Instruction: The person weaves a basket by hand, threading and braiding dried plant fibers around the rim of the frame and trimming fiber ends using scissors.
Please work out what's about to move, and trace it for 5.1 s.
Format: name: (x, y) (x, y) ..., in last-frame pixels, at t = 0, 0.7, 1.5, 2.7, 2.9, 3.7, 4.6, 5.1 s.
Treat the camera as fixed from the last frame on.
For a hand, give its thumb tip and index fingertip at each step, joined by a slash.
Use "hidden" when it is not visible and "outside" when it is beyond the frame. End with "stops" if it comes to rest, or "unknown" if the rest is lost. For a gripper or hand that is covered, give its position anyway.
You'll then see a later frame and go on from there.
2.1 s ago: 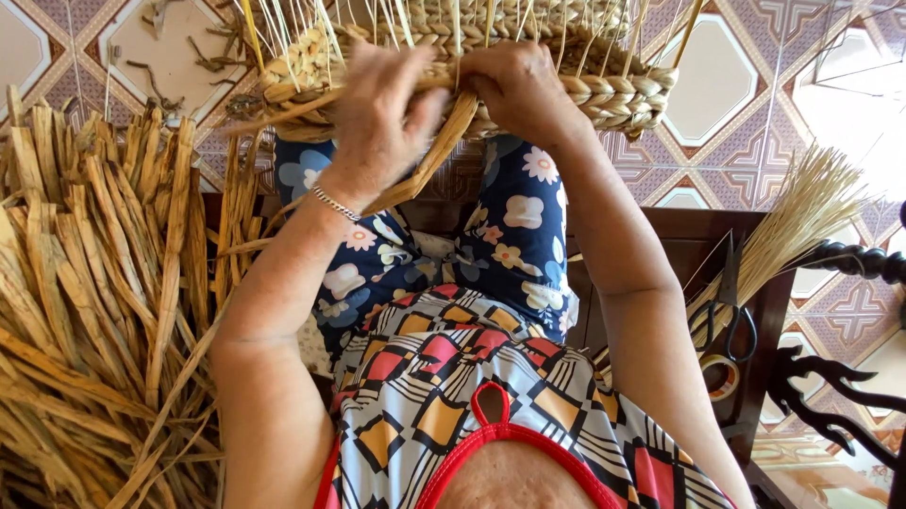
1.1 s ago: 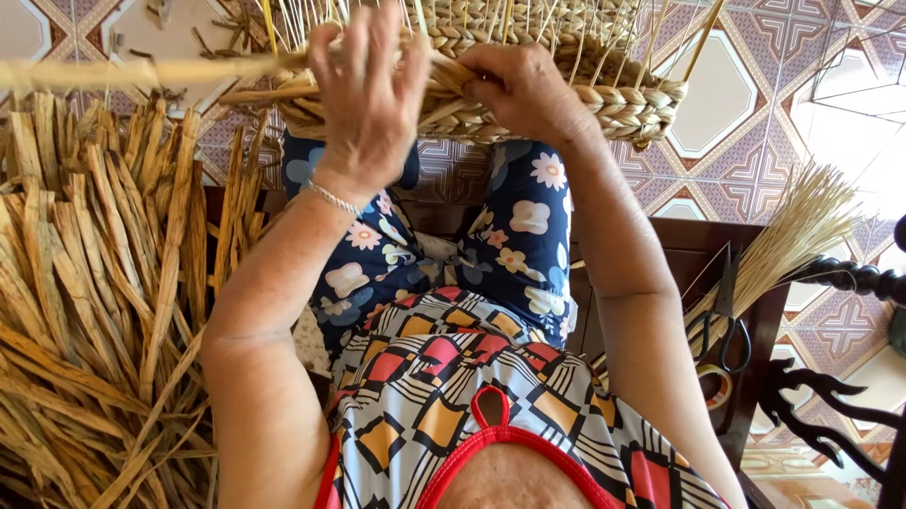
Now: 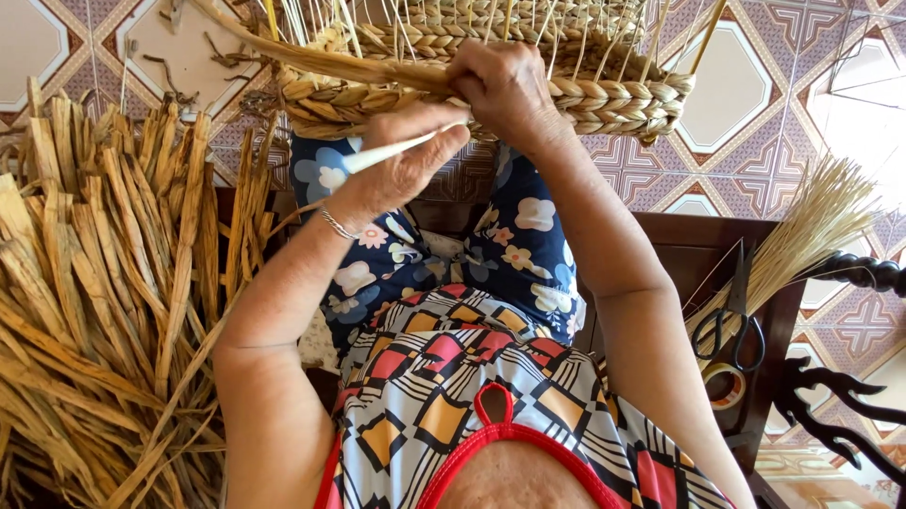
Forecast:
dried fiber weaving strands: (368, 71) (400, 113) (285, 90) (426, 142) (426, 133) (228, 122) (411, 29) (359, 61)
left hand: (441, 125)/(453, 122) (384, 109)/(377, 109) (402, 53)/(397, 51) (391, 82)/(377, 68) (391, 108)/(380, 108) (357, 76)/(351, 78) (403, 33)/(401, 36) (413, 123)/(404, 93)
right hand: (456, 65)/(460, 71) (453, 57)/(466, 80) (436, 91)/(433, 81) (441, 73)/(441, 79) (445, 56)/(449, 74) (426, 84)/(419, 70) (440, 77)/(438, 71) (428, 63)/(427, 78)

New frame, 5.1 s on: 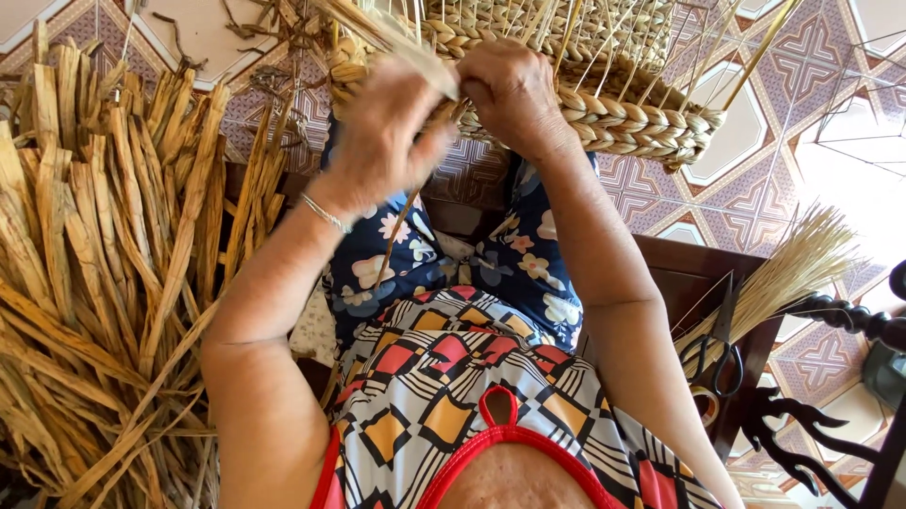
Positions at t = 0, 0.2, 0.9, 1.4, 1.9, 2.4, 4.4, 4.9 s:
woven basket on wire frame: (524, 78) (530, 76) (529, 75) (528, 74) (530, 77) (546, 77) (514, 75) (517, 78)
dried fiber weaving strands: (403, 49) (428, 89) (407, 98) (322, 95) (393, 80) (420, 121) (388, 158) (423, 145)
single long dried fiber strip: hidden hidden hidden hidden hidden hidden (204, 178) (272, 186)
left hand: (450, 120)/(446, 89) (390, 36)/(410, 22) (370, 96)/(345, 76) (395, 71)/(398, 66) (338, 48)/(318, 28) (373, 106)/(358, 80) (260, 114)/(244, 113) (421, 98)/(404, 98)
right hand: (471, 62)/(466, 77) (459, 68)/(466, 85) (455, 50)/(468, 38) (439, 82)/(433, 64) (453, 64)/(458, 64) (466, 75)/(463, 72) (449, 83)/(448, 78) (447, 100)/(454, 101)

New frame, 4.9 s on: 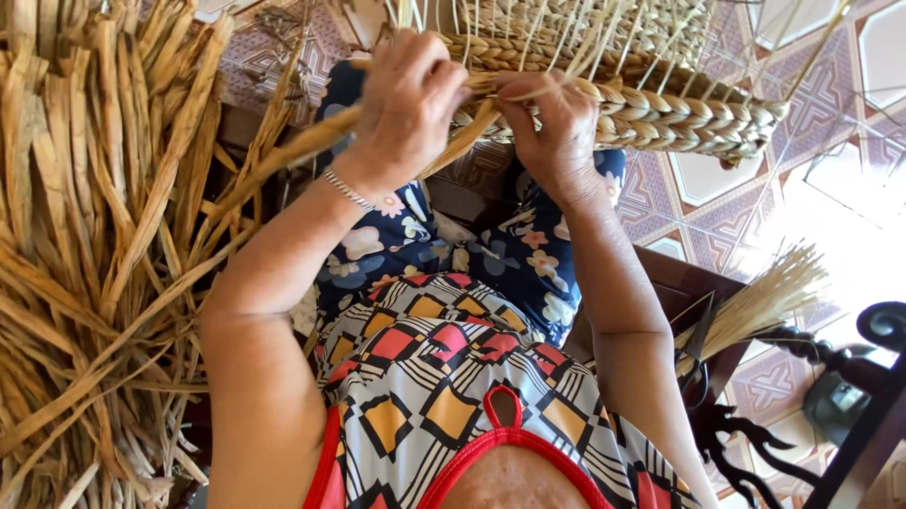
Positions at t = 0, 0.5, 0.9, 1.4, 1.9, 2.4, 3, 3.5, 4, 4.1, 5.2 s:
woven basket on wire frame: (583, 78) (608, 90) (618, 88) (610, 77) (615, 82) (605, 83) (604, 84) (608, 84) (611, 78) stops
dried fiber weaving strands: (467, 130) (482, 132) (457, 137) (420, 23) (445, 21) (437, 120) (443, 115) (317, 77) (370, 37) (371, 39) (426, 107)
single long dried fiber strip: (297, 146) (325, 147) (358, 130) (309, 161) hidden hidden hidden hidden hidden hidden hidden
left hand: (475, 79)/(458, 75) (482, 90)/(481, 89) (421, 163)/(401, 156) (450, 67)/(453, 65) (445, 44)/(450, 49) (448, 97)/(426, 65) (421, 112)/(394, 103) (429, 62)/(431, 51) (456, 51)/(449, 46) (440, 33)/(439, 38) (423, 86)/(406, 74)
right hand: (502, 87)/(510, 89) (519, 67)/(523, 72) (516, 57)/(493, 47) (504, 81)/(500, 74) (509, 70)/(509, 69) (481, 89)/(477, 97) (494, 48)/(508, 30) (462, 100)/(458, 80) (483, 86)/(477, 86) (483, 86)/(479, 87) (465, 50)/(480, 72)

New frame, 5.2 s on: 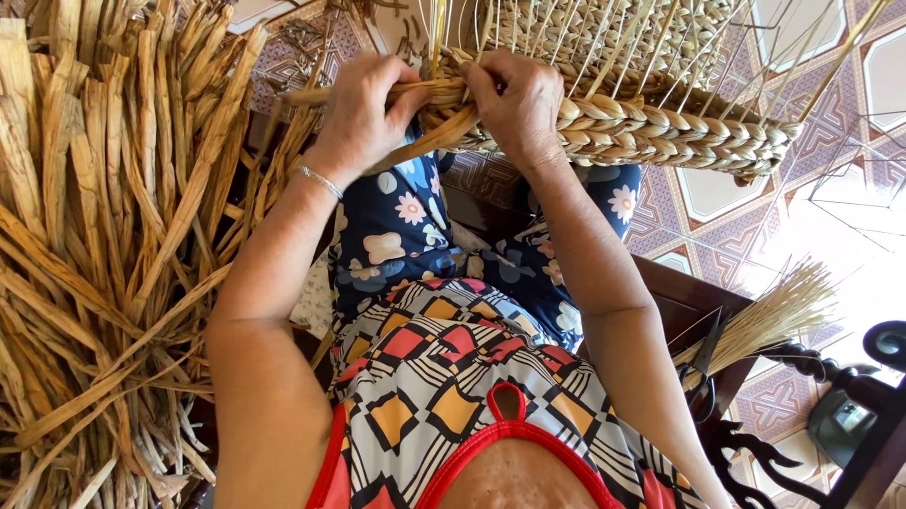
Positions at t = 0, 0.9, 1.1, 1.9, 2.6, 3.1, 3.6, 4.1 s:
dried fiber weaving strands: (432, 113) (447, 63) (445, 81) (408, 103) (377, 41) (422, 95) (401, 63) (446, 68)
left hand: (430, 93)/(413, 82) (427, 52)/(432, 41) (429, 50)/(440, 41) (335, 46)/(363, 62) (325, 20)/(340, 12) (444, 138)/(402, 99) (426, 79)/(418, 72) (421, 65)/(397, 46)
right hand: (471, 60)/(484, 81) (475, 54)/(472, 44) (464, 58)/(460, 49) (438, 55)/(445, 57) (432, 79)/(433, 52) (463, 50)/(456, 58) (465, 46)/(461, 56) (460, 80)/(447, 66)

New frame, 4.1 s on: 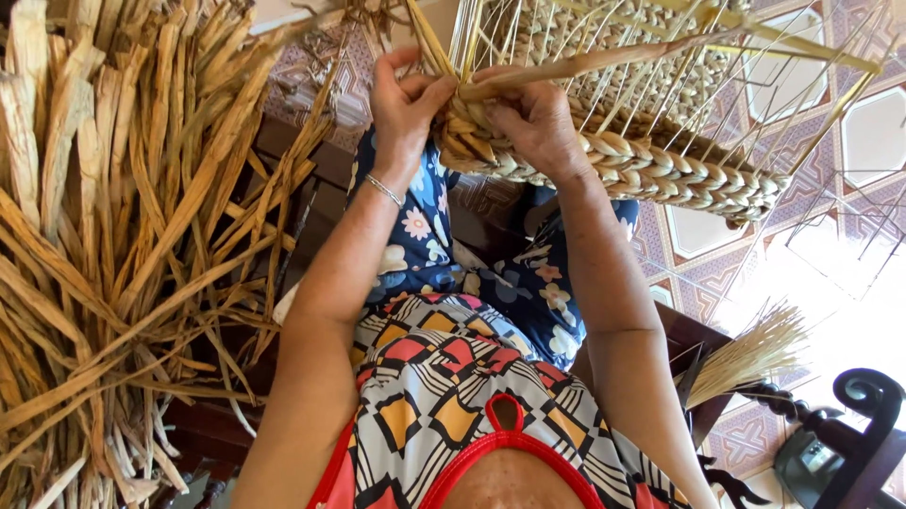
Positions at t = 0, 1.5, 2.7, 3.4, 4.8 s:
woven basket on wire frame: (628, 110) (624, 109) (623, 103) (634, 112) (634, 128)
dried fiber weaving strands: (474, 85) (511, 36) (514, 86) (519, 109) (522, 131)
left hand: (450, 80)/(428, 60) (467, 82)/(474, 86) (478, 80)/(489, 27) (504, 105)/(497, 91) (520, 87)/(499, 92)
right hand: (487, 98)/(476, 84) (544, 79)/(543, 61) (654, 208)/(662, 208) (544, 69)/(560, 80) (535, 141)/(554, 150)

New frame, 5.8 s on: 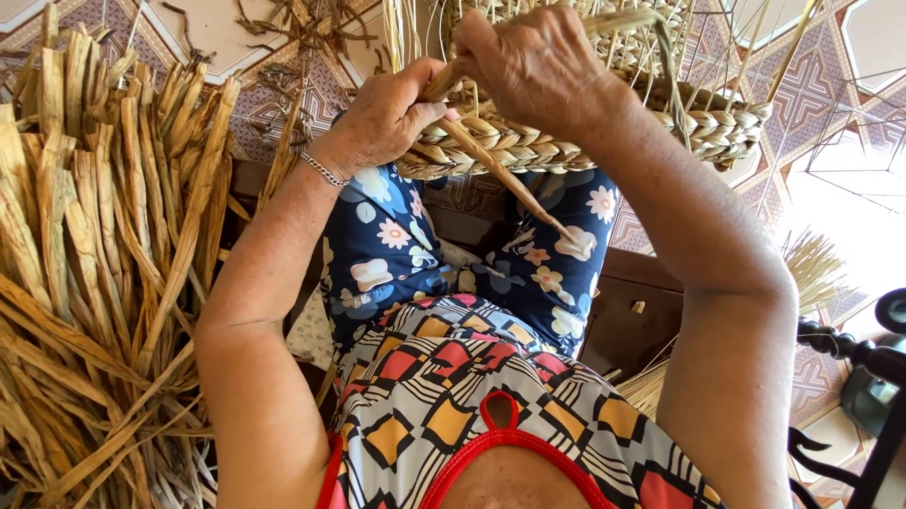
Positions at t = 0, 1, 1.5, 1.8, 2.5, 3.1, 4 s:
dried fiber weaving strands: (467, 127) (480, 130) (487, 121) (504, 107) (503, 116) (505, 132) (530, 96)
left hand: (448, 105)/(444, 86) (445, 102)/(432, 113) (455, 68)/(457, 41) (456, 82)/(462, 82) (473, 94)/(468, 86) (474, 74)/(471, 44) (513, 137)/(492, 121)
right hand: (462, 53)/(480, 49) (474, 92)/(513, 82) (489, 150)/(520, 129) (542, 119)/(559, 125) (518, 88)/(540, 86) (543, 113)/(547, 113) (559, 76)/(578, 81)

